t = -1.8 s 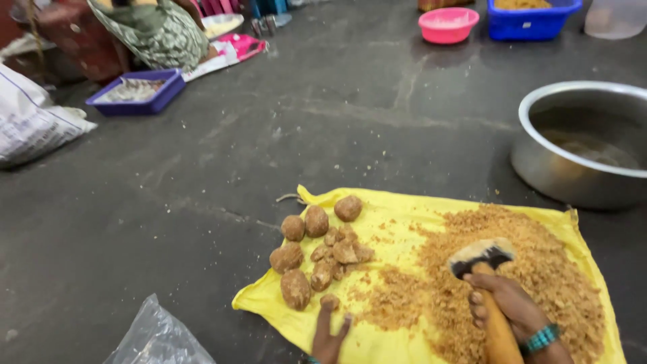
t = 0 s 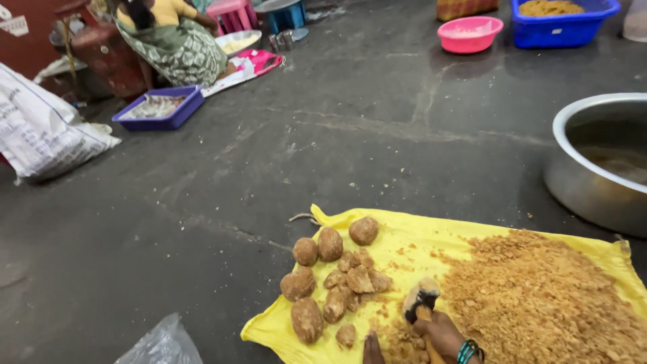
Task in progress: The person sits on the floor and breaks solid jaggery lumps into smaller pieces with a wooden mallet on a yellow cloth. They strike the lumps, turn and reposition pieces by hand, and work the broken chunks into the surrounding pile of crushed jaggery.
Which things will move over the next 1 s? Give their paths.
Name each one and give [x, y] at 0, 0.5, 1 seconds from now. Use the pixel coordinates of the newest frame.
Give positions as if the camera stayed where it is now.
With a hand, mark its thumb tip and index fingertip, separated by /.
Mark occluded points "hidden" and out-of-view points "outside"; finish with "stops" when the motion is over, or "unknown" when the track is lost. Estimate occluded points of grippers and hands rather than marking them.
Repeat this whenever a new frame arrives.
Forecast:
wooden mallet with black head: [424, 313] [410, 305] [417, 316]
right hand: [414, 325]/[417, 328] [403, 317]/[404, 313] [420, 305]/[422, 298]

